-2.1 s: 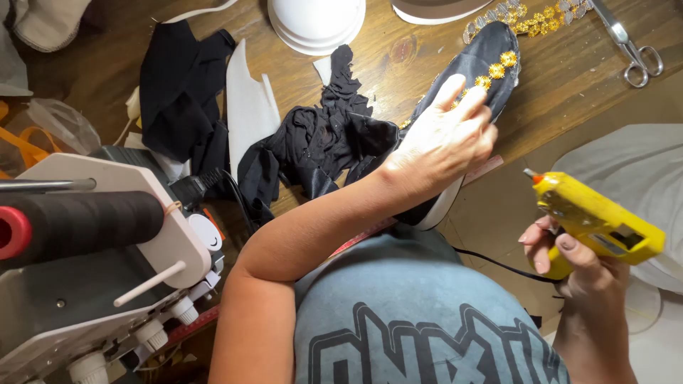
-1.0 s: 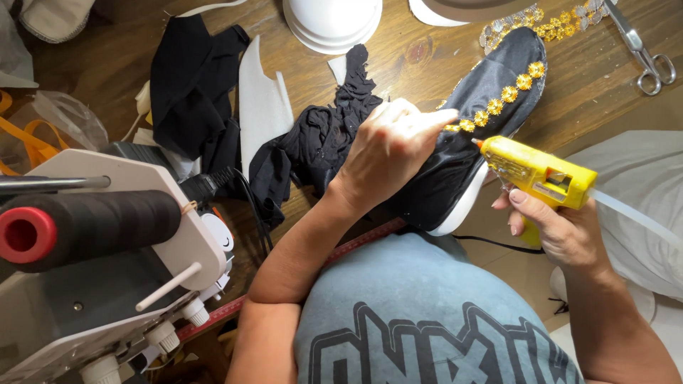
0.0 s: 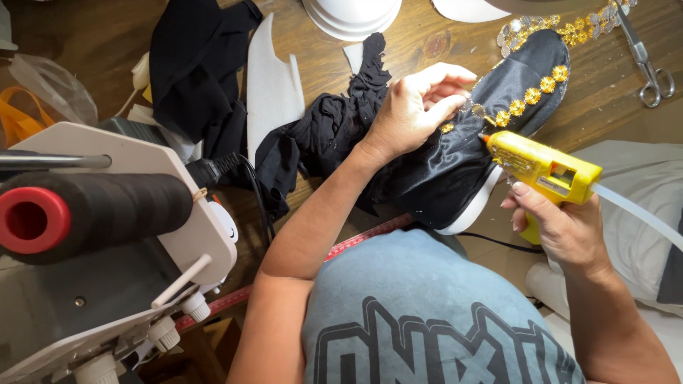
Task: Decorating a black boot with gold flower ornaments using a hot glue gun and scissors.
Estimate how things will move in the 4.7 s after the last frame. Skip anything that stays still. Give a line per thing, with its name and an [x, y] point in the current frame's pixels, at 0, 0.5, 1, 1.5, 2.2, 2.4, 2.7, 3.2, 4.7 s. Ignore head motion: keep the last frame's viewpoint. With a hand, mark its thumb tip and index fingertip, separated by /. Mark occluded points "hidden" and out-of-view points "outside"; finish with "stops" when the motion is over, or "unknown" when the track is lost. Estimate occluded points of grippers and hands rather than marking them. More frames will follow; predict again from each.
yellow hot glue gun: [542, 171] [525, 173] [513, 176] [565, 198] [602, 212] [607, 217] [608, 215] [585, 207] [540, 170]
short strip of gold flowers: [516, 108] [509, 113] [517, 106] [515, 107] [511, 113] [511, 113] [511, 113] [502, 109] [519, 105]
left hand: [463, 101]/[473, 80] [463, 112]/[467, 94] [454, 129]/[472, 100] [451, 133]/[474, 112] [444, 133]/[489, 116] [455, 135]/[473, 136] [491, 120]/[494, 74] [487, 129]/[458, 125] [468, 112]/[498, 107]
right hand: [518, 188]/[518, 178] [504, 195]/[505, 202] [499, 200]/[494, 196] [528, 212]/[526, 196] [563, 228]/[548, 205] [567, 234]/[553, 210] [570, 231]/[555, 206] [553, 223]/[536, 202] [510, 186]/[500, 177]

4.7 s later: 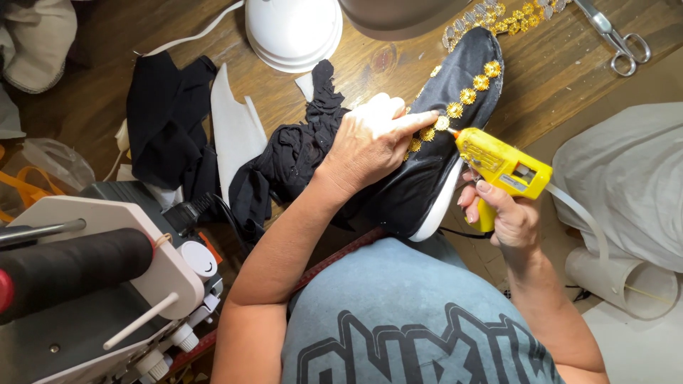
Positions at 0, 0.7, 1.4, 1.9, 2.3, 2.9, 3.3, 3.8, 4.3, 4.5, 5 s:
yellow hot glue gun: [504, 165] [498, 159] [567, 191] [567, 203] [584, 214] [609, 216] [605, 232] [567, 228] [573, 218] [573, 214] [579, 216]
short strip of gold flowers: [455, 110] [455, 110] [465, 105] [460, 107] [447, 123] [447, 123] [447, 123] [447, 123] [447, 123] [445, 117] [468, 88]
left hand: [409, 124]/[436, 114] [412, 126]/[438, 119] [424, 127]/[428, 122] [457, 126]/[407, 125] [391, 119]/[384, 122] [341, 179]/[338, 164] [383, 205]/[363, 163] [419, 225]/[408, 157] [433, 230]/[417, 152] [443, 223]/[422, 127] [472, 207]/[460, 101]
right hand: [476, 185]/[467, 177] [473, 177]/[465, 181] [527, 203]/[518, 182] [525, 211]/[514, 190] [542, 220]/[529, 199] [564, 222]/[554, 203] [562, 232]/[556, 217] [533, 229]/[528, 214] [538, 221]/[532, 206] [539, 218]/[532, 202] [542, 220]/[536, 202]

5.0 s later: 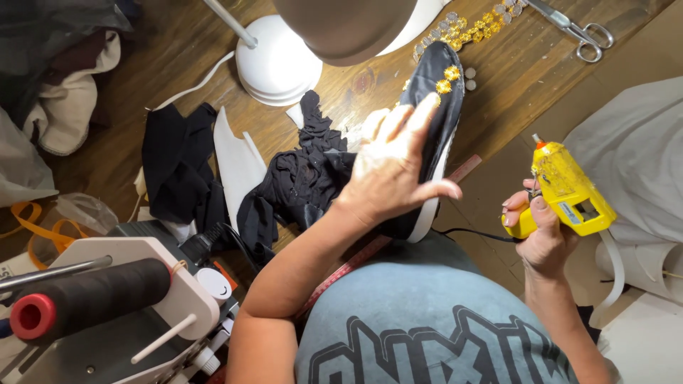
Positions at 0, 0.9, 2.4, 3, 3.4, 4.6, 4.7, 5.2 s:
black satin boot with white sole: [414, 147] [415, 147] [422, 151] [408, 156] [410, 155] [414, 167] [413, 165] [406, 163]
yellow hot glue gun: [569, 192] [601, 189] [536, 54] stops
short strip of gold flowers: [442, 90] hidden [441, 120] [428, 129] [428, 126] [430, 199] [430, 199] [425, 199]
left hand: [462, 196]/[433, 101] [482, 148]/[464, 65] [406, 216]/[415, 214] outside [355, 265]/[349, 246] [388, 198]/[347, 186] [401, 184]/[355, 203] [398, 165]/[352, 159]
right hand: [538, 202]/[531, 186] [576, 196]/[567, 183] [552, 89]/[567, 67] [390, 212]/[388, 187] [424, 188]/[476, 141] [476, 124]/[476, 103] [452, 133]/[447, 117] [506, 48]/[501, 70]

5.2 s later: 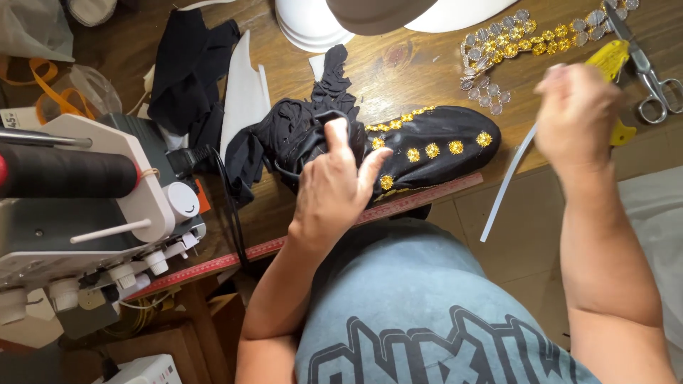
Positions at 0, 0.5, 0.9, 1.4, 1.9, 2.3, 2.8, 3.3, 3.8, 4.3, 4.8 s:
black satin boot with white sole: [395, 151] [403, 144] [408, 129] [406, 136] [398, 147] [398, 147] [415, 132] [416, 125] stops
short strip of gold flowers: [393, 194] [383, 174] [376, 159] [370, 163] [356, 173] [356, 173] [378, 127] stops
left hand: [387, 151]/[346, 128] [393, 121]/[382, 75] [408, 112]/[410, 68] [403, 89]/[399, 43] [401, 183]/[392, 179] [402, 164]/[389, 150] [437, 201]/[391, 136] [451, 224]/[395, 150] [417, 202]/[386, 142] [416, 213]/[418, 207] [427, 212]/[439, 209]
right hand: [557, 67]/[544, 90] [466, 201]/[479, 185] [416, 230]/[431, 180] [444, 240]/[451, 211] [447, 224]/[451, 197] [439, 222]/[450, 193] [435, 199]/[451, 120] [443, 217]/[460, 133] [478, 199]/[473, 170] [490, 118]/[504, 101] [508, 144]/[503, 141]

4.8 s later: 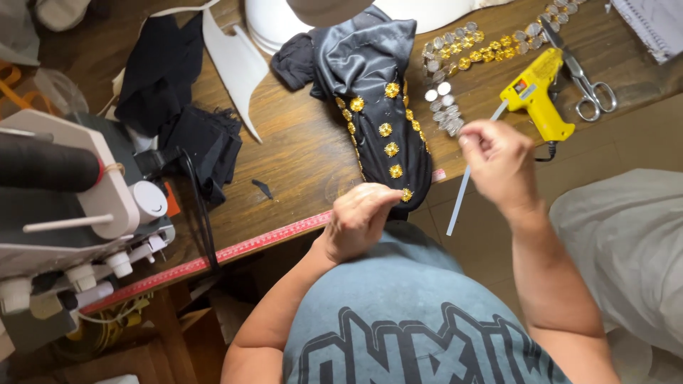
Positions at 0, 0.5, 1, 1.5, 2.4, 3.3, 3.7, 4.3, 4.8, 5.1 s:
metal scissors: [576, 73] [576, 73] [585, 61] [616, 91] [537, 205] [524, 185] [517, 180] [517, 157] [569, 154] [542, 200]
long gold and silver flower trim: [480, 55] [481, 57] [474, 53] [491, 52] [502, 78] [507, 78] [509, 80] [508, 90] [515, 97] [518, 85]
left hand: [393, 198]/[403, 194] [435, 254]/[434, 250] [458, 213]/[456, 217] [450, 158]/[457, 159] [468, 164]/[464, 160] [465, 164]/[440, 156] [471, 162]/[446, 153] [472, 168]/[459, 153] [483, 176]/[474, 171] [475, 150]/[470, 148]
right hand: [466, 138]/[461, 134] [475, 162]/[476, 154] [598, 83]/[610, 74] [619, 133]/[623, 101] [579, 241]/[528, 227] [542, 214]/[533, 202] [545, 212]/[519, 199] [514, 191]/[514, 181] [533, 203]/[537, 179] [542, 231]/[526, 220]

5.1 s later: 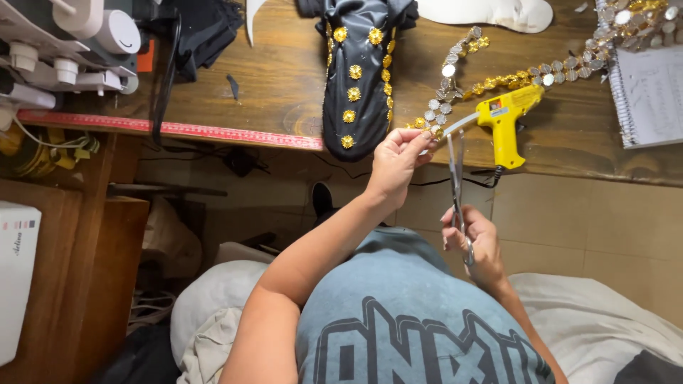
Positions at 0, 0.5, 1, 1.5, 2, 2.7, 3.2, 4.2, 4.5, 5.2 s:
yellow hot glue gun: [506, 115] [506, 115] [506, 115] [506, 115] [506, 115] [512, 128] [394, 150] [395, 143] stops
metal scissors: [457, 192] [447, 184] [442, 165] [522, 161] [591, 123] [568, 126] [551, 129] stops
single gold flower ornament: hidden hidden hidden [427, 125] [372, 167] [312, 136] [312, 129] [345, 118] stops
left hand: [428, 133]/[426, 133] [436, 130]/[434, 130] [431, 116]/[428, 117] [422, 131]/[428, 124] [368, 167]/[370, 166] [304, 139]/[308, 135] [307, 135]/[309, 130] [339, 118]/[334, 120] [343, 120]/[336, 121] [351, 158]/[345, 127]
right hand: [448, 228]/[444, 220] [440, 213]/[435, 208] [431, 183]/[430, 190] [483, 189]/[503, 185] [551, 143]/[563, 135] [489, 147]/[492, 141] [385, 165]/[386, 177] [383, 157]/[388, 165] [386, 158]/[389, 166] [380, 157]/[380, 173]

